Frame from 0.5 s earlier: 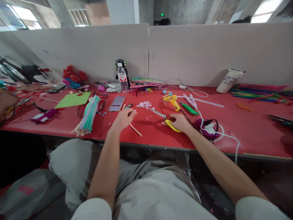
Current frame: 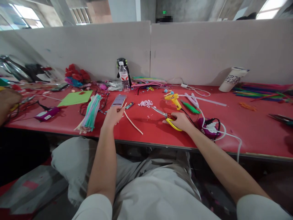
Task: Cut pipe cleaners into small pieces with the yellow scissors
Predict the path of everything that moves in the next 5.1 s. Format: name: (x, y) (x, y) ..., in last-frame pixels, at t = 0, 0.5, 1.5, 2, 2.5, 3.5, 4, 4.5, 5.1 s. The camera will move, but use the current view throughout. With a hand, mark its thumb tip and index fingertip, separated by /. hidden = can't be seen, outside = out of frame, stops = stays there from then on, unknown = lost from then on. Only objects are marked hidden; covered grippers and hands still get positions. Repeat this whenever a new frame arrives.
left hand: (125, 108)/(124, 113) (141, 105)/(141, 103) (147, 108)/(146, 107) (148, 107)/(148, 111) (148, 108)/(147, 112) (150, 109)/(150, 114) (151, 109)/(150, 114) (151, 107)/(151, 111) (147, 107)/(145, 114)

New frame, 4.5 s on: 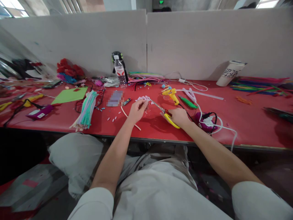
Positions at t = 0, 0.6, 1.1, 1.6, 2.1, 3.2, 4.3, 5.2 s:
small pink pipe cleaner piece: (148, 101) (143, 105) stops
left hand: (148, 102)/(148, 106) (144, 102)/(142, 109) stops

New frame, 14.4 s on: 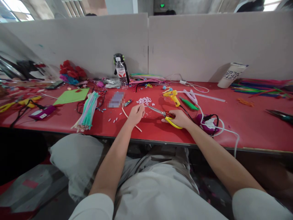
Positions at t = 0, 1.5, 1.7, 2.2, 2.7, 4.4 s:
left hand: (144, 104)/(143, 113) (145, 105)/(144, 113) (145, 105)/(144, 113) (146, 105)/(144, 112) (146, 104)/(145, 112) (124, 106)/(122, 113)

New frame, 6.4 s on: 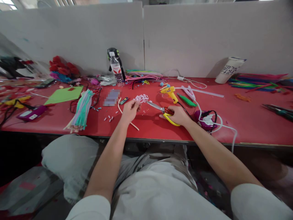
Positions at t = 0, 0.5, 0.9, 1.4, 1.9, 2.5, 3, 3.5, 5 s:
small pink pipe cleaner piece: (139, 103) (139, 102) (142, 101) (144, 101) (145, 100) (139, 103) (141, 102) stops

